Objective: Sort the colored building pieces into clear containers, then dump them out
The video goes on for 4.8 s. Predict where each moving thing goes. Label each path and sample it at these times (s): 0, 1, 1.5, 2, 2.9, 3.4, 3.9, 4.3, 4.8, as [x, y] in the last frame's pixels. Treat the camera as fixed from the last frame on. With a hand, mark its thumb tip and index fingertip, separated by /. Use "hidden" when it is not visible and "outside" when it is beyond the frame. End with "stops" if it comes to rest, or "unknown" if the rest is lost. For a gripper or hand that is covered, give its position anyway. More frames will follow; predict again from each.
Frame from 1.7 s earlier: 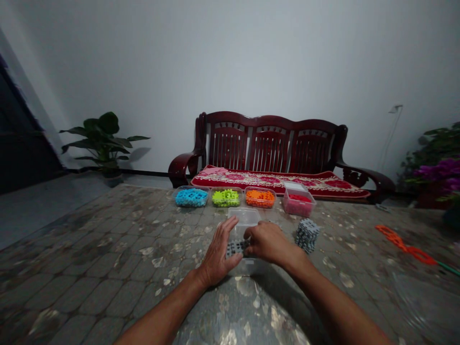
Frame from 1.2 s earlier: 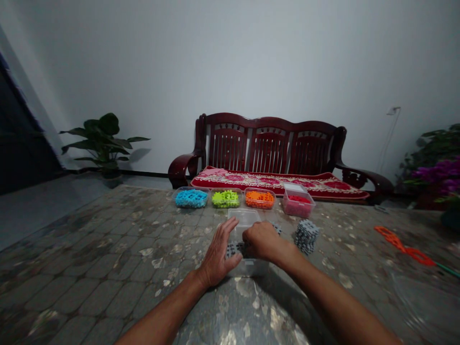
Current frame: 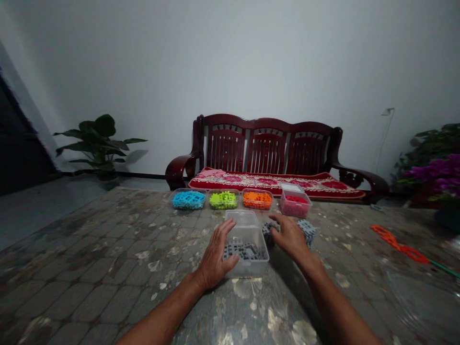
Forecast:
gray building piece: [271, 226] [234, 248] hidden hidden hidden hidden hidden hidden hidden
gray building piece: hidden hidden [271, 229] [263, 227] [258, 241] [250, 248] [251, 248] [252, 245] hidden
right hand: [275, 228]/[269, 216] [251, 238]/[243, 221] [271, 234]/[272, 217] [263, 235]/[259, 216] [260, 244]/[251, 234] [257, 250]/[253, 243] [261, 252]/[254, 240] [256, 245]/[251, 238] [273, 229]/[266, 220]

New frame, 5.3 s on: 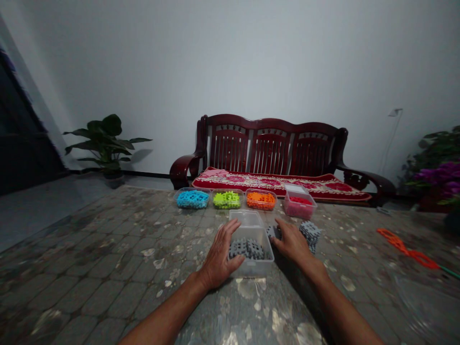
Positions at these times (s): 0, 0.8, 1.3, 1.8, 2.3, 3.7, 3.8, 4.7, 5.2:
gray building piece: [275, 232] [243, 251] hidden hidden hidden hidden hidden hidden hidden
gray building piece: hidden hidden hidden hidden hidden hidden hidden [273, 234] [249, 237]
right hand: [275, 238]/[275, 220] [256, 234]/[253, 224] [277, 232]/[277, 217] [275, 232]/[274, 211] [271, 234]/[264, 224] [262, 243]/[257, 215] [261, 248]/[253, 221] [277, 242]/[275, 224] [255, 249]/[249, 222]

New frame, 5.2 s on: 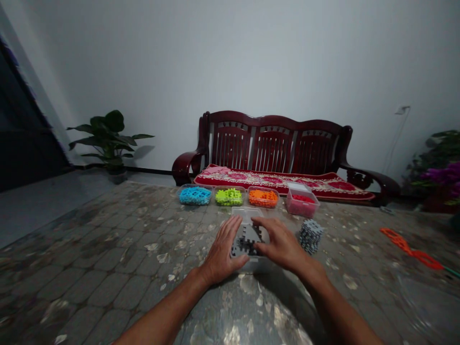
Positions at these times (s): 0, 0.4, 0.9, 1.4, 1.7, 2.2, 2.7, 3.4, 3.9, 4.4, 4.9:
gray building piece: hidden hidden [276, 232] [262, 229] [256, 239] [257, 242] hidden hidden hidden hidden hidden
gray building piece: [312, 225] [312, 225] [312, 225] [312, 225] [312, 225] [312, 225] [312, 226] [275, 235] hidden hidden hidden
gray building piece: hidden hidden hidden hidden hidden hidden hidden [314, 227] [314, 227] [313, 228] [297, 228]
left hand: [244, 255]/[242, 220] [244, 255]/[242, 220] [242, 256]/[242, 220] [242, 255]/[242, 220] [244, 255]/[243, 220] [245, 254]/[243, 220] [249, 256]/[246, 220] [262, 268]/[256, 224] [259, 271]/[256, 225] stops
right hand: [257, 246]/[251, 219] [274, 226]/[266, 212] [274, 240]/[274, 222] [264, 236]/[262, 210] [265, 241]/[256, 229] [266, 239]/[252, 234] [309, 225]/[314, 214] [281, 247]/[273, 223] [304, 225]/[300, 213] [311, 232]/[312, 224] [303, 237]/[294, 218]

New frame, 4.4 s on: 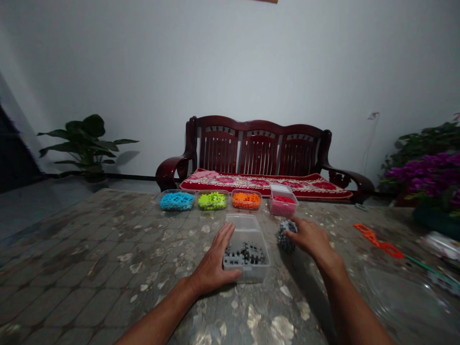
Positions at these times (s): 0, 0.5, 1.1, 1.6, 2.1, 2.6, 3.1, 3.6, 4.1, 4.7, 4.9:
gray building piece: [289, 227] [273, 228] hidden hidden hidden hidden hidden hidden hidden hidden hidden
gray building piece: hidden hidden [287, 229] [287, 228] [253, 232] hidden hidden hidden hidden hidden hidden
gray building piece: hidden hidden hidden hidden hidden hidden [288, 230] [266, 233] [252, 246] [252, 246] hidden
gray building piece: hidden hidden hidden hidden hidden hidden hidden hidden [288, 229] [288, 229] [257, 232]
right hand: [288, 231]/[290, 223] [279, 237]/[272, 219] [283, 230]/[279, 219] [289, 232]/[291, 223] [261, 241]/[255, 222] [270, 230]/[266, 217] [290, 237]/[285, 220] [268, 246]/[259, 218] [287, 233]/[281, 219] [291, 234]/[287, 218] [267, 241]/[260, 217]

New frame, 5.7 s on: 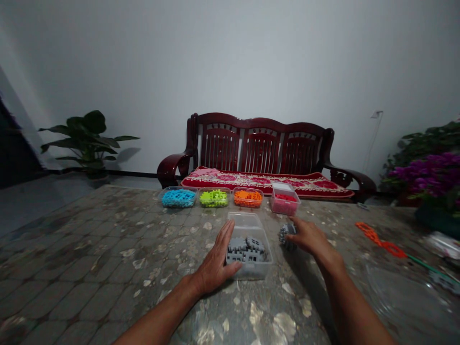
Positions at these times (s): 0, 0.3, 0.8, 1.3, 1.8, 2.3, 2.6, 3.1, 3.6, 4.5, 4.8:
gray building piece: [287, 230] [288, 229] [244, 240] hidden hidden hidden hidden hidden hidden hidden hidden
gray building piece: hidden hidden [289, 231] [289, 231] [287, 227] [246, 243] [243, 244] hidden hidden hidden hidden
gray building piece: hidden hidden hidden hidden hidden [288, 233] [288, 233] [288, 233] [287, 231] [249, 244] hidden
right hand: [289, 235]/[288, 219] [291, 234]/[288, 218] [251, 254]/[242, 227] [287, 229]/[287, 217] [293, 235]/[289, 221] [259, 246]/[237, 233] [262, 246]/[241, 232] [284, 230]/[276, 218] [291, 237]/[290, 225] [257, 247]/[246, 231] [284, 232]/[283, 220]

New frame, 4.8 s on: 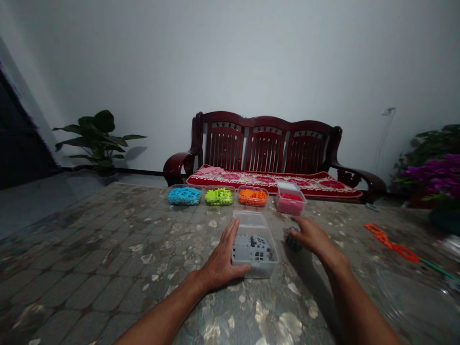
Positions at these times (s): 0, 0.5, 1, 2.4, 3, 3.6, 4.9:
gray building piece: [293, 233] [293, 228] [259, 245] hidden hidden hidden hidden
gray building piece: hidden hidden hidden hidden [294, 235] [279, 226] [258, 240]
right hand: [290, 231]/[288, 219] [299, 236]/[295, 226] [275, 253]/[261, 229] [264, 234]/[260, 214] [294, 241]/[293, 226] [283, 237]/[275, 220] [274, 243]/[262, 240]

